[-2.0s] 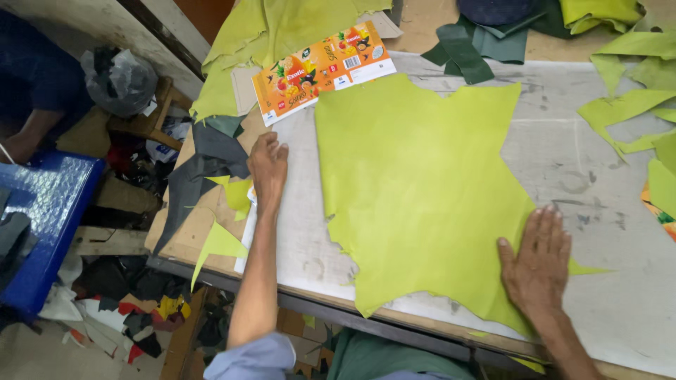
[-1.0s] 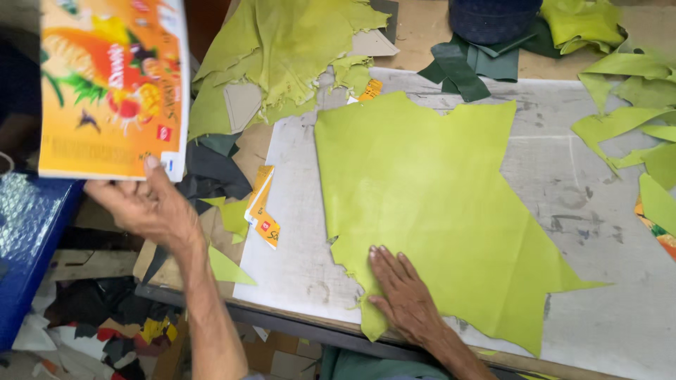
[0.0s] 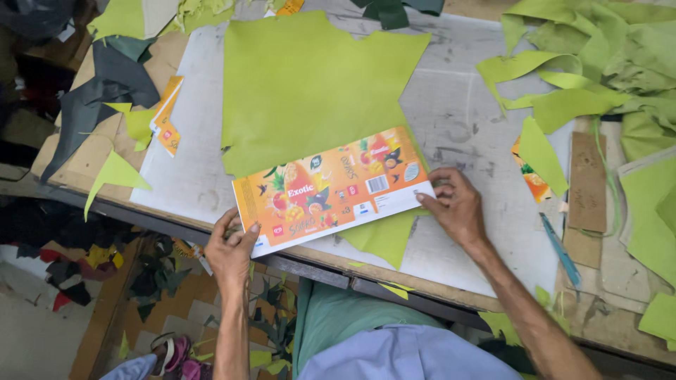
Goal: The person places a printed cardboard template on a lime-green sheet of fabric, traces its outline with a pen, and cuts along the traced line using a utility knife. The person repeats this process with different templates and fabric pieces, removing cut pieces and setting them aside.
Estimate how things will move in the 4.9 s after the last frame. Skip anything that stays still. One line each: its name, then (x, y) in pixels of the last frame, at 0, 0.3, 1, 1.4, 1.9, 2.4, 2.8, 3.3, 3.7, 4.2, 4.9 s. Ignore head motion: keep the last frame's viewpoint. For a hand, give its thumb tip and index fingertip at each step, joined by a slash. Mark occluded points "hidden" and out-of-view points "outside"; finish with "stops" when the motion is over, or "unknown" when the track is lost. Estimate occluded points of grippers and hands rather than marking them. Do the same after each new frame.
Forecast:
large lime-green fabric sheet: (322, 116) (322, 116) (322, 116) (316, 116) (320, 118) (314, 113) (318, 110) (316, 110) (303, 115) (317, 123) (304, 101)
rectangular printed cardboard template: (333, 191) (331, 183) (341, 162) (343, 164) (339, 170) stops
left hand: (256, 224)/(237, 208) (263, 225)/(253, 219) (261, 218)/(255, 199) (248, 214)/(232, 200) (246, 203)/(246, 205) (243, 182)/(232, 180) (226, 181)/(224, 188) (217, 168)/(215, 171) (223, 159)/(220, 161) (225, 146)/(210, 146) (209, 135)/(170, 103)
right hand: (420, 195)/(429, 173) (419, 197)/(419, 183) (395, 171)/(387, 157) (280, 161)/(290, 160) (261, 183)/(262, 145) (260, 184)/(260, 144) (259, 186)/(258, 145) (256, 190)/(254, 148) (313, 124)/(321, 93) (389, 62)/(399, 45) (406, 60)/(415, 42)

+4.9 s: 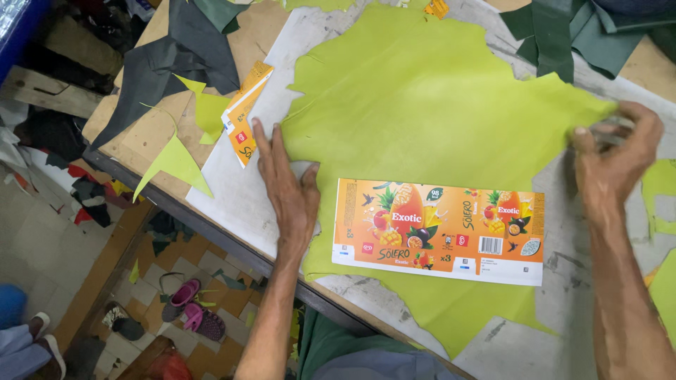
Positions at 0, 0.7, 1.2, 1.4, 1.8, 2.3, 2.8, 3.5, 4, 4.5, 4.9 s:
large lime-green fabric sheet: (428, 148) (428, 164) stops
rectangular printed cardboard template: (439, 231) (456, 233) outside outside (448, 281) (439, 262) (431, 258) (437, 257) (445, 262) (425, 255) (433, 255)
left hand: (311, 171)/(279, 130) (363, 277)/(361, 253) (510, 285)/(489, 238) (606, 372)/(610, 318) (357, 292)/(352, 272) (322, 275)/(333, 268) (344, 293)/(341, 272) (351, 288)/(350, 267) (353, 289)/(355, 273) (353, 290)/(350, 276) (354, 290)/(359, 275)
right hand: (582, 139)/(607, 122) (550, 270)/(548, 250) outside outside (545, 352)/(572, 318) (514, 311)/(547, 302) (514, 333)/(526, 314) (518, 336)/(538, 321) (518, 334)/(536, 319) (514, 326)/(537, 310) (520, 336)/(544, 319)

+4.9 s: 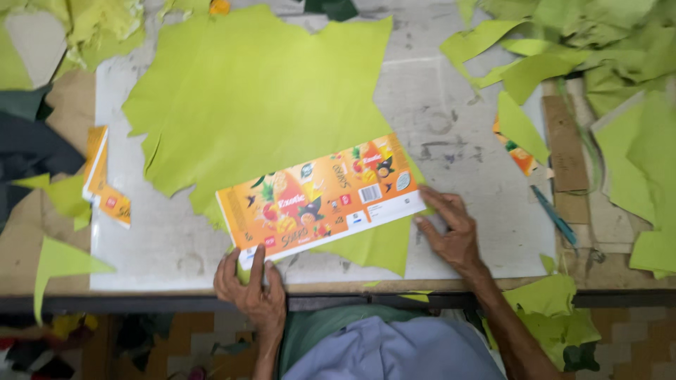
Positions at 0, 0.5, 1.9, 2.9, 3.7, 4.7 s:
blue utility knife: (553, 214) (548, 203) (438, 249) hidden hidden (451, 131)
left hand: (269, 267)/(262, 251) (276, 266)/(271, 243) (378, 207)/(383, 163) (316, 234)/(306, 210) (301, 221)/(301, 208) (316, 216)/(297, 188)
right hand: (420, 222)/(425, 197) (548, 217)/(553, 211) (437, 252)/(431, 231) (381, 176)/(365, 159) (244, 203)/(213, 187) (460, 143)/(451, 123)

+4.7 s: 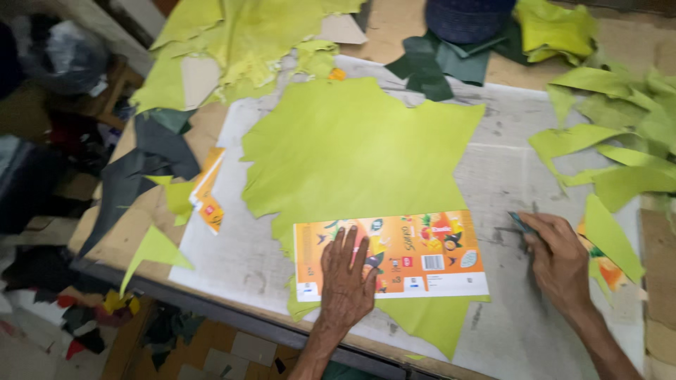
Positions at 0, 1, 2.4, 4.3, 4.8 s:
blue utility knife: (523, 225) hidden hidden (440, 323) (506, 276)
pointed lime-green offcut: hidden hidden hidden (420, 257) (451, 217)
left hand: (373, 271)/(363, 241) (343, 233)/(362, 231) (338, 260)/(362, 243) unknown
right hand: (533, 241)/(526, 220) (293, 251)/(297, 234) (331, 319)/(307, 295) (423, 329)/(435, 316) (486, 295)/(516, 257)

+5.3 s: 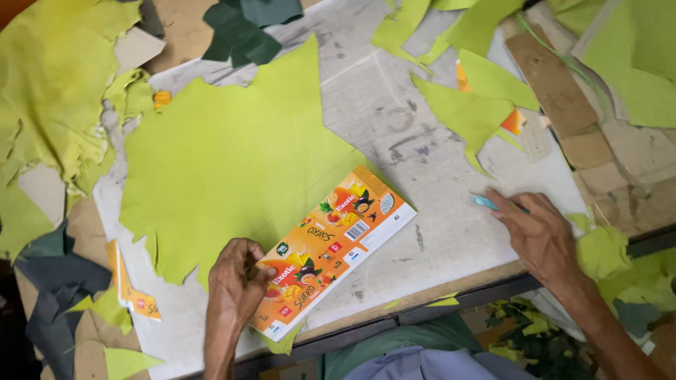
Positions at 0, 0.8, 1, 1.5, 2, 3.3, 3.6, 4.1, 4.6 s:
large lime-green fabric sheet: (232, 169) (232, 169) (232, 169) (232, 169) (232, 169) (238, 157) (272, 189) (270, 220) (251, 233)
rectangular printed cardboard template: (327, 251) (139, 203) (139, 203) (278, 196) (382, 82) (382, 22) stops
blue utility knife: (487, 203) (407, 163) (316, 92) (336, 115) (498, 217) (320, 117) (381, 200) (398, 220) (457, 184)
rectangular lime-green fabric piece: hidden (348, 227) (288, 178) (285, 174) (359, 66) (379, 39) stops
left hand: (270, 264)/(255, 249) (278, 289)/(283, 264) (229, 234)/(215, 213) (249, 219)/(232, 200) (345, 155)/(336, 139) (217, 283)/(201, 269) (197, 299)/(196, 281) (245, 304)/(220, 279) (394, 213)/(370, 177)
right hand: (499, 216)/(490, 189) (416, 172)/(419, 169) (326, 105)/(327, 89) (328, 138)/(337, 100) (491, 226)/(497, 209) (307, 140)/(318, 136) (355, 212)/(365, 206) (374, 213)/(383, 201) (448, 188)/(450, 174)

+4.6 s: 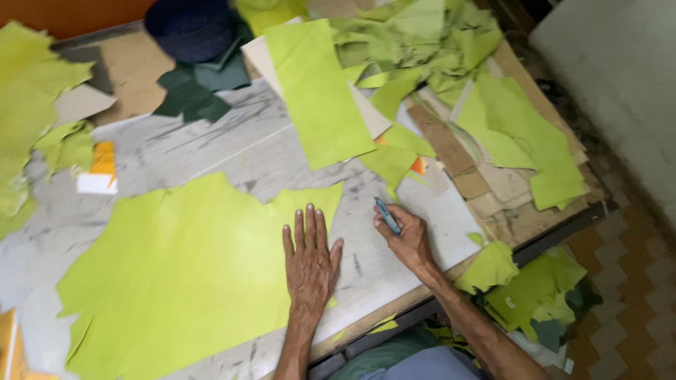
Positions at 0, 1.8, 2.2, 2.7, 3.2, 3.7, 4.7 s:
rectangular printed cardboard template: (317, 93) (317, 93) (326, 89) (303, 157) (270, 255) (212, 294) (222, 299)
blue utility knife: (388, 216) (486, 141) (394, 112) (385, 166) (372, 247) (324, 238) (341, 309)
curved beige cardboard template: hidden (292, 208) outside outside stops
left hand: (338, 244)/(315, 213) (267, 251)/(212, 247) outside (104, 367)/(102, 355) (85, 376)/(64, 354) outside/(104, 353) outside/(128, 376)
right hand: (381, 220)/(381, 208) (477, 148)/(481, 141) (383, 130)/(397, 128) unknown

